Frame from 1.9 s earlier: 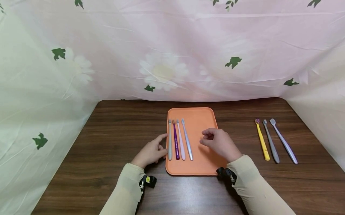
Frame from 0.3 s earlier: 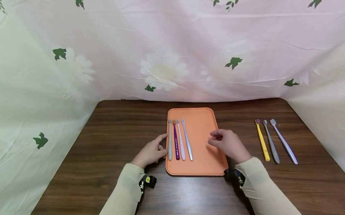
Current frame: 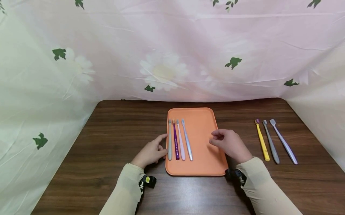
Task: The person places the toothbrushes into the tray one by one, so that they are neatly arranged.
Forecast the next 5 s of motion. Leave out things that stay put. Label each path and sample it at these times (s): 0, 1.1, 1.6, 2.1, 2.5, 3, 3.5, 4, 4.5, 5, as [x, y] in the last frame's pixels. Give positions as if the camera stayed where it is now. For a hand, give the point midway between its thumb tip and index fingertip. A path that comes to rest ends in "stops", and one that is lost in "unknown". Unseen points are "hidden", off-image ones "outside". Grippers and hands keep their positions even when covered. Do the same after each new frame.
right hand: [214, 139] [220, 136] [223, 136] [224, 135] [224, 135] [225, 135] [225, 135] [225, 135] [226, 135] [228, 134]

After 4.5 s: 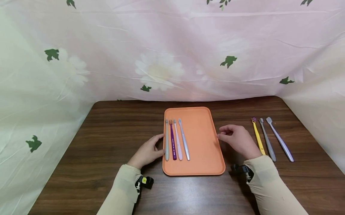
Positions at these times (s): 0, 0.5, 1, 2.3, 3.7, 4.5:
right hand: [222, 134] [224, 133] [226, 132] [228, 131] [238, 128] [242, 127]

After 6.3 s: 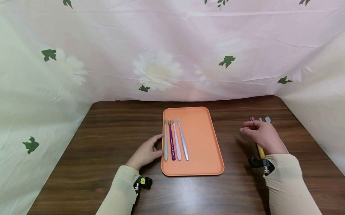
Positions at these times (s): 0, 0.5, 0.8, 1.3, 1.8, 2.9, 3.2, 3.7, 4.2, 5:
right hand: [246, 128] [246, 128] [247, 128] [249, 127] [249, 128] [253, 128] [253, 129] [255, 129] stops

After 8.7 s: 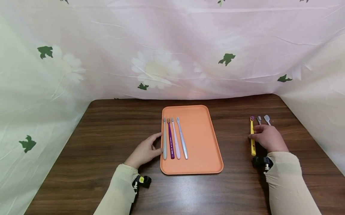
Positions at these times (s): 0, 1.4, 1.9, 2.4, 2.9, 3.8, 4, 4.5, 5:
yellow toothbrush: [252, 136] [251, 136] [251, 136] [251, 136] [250, 136] [247, 135] [246, 135] [243, 135] [241, 135]
right hand: [256, 134] [254, 135] [254, 135] [254, 135] [253, 135] [250, 133] [249, 134] [246, 134] [244, 133]

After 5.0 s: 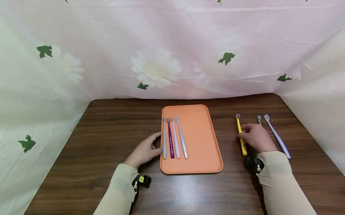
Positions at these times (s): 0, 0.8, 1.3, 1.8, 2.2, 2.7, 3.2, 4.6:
yellow toothbrush: [241, 134] [238, 135] [237, 135] [234, 134] [233, 134] [231, 134] [228, 135] [223, 136]
right hand: [244, 133] [241, 133] [239, 132] [237, 132] [235, 132] [234, 132] [231, 133] [224, 133]

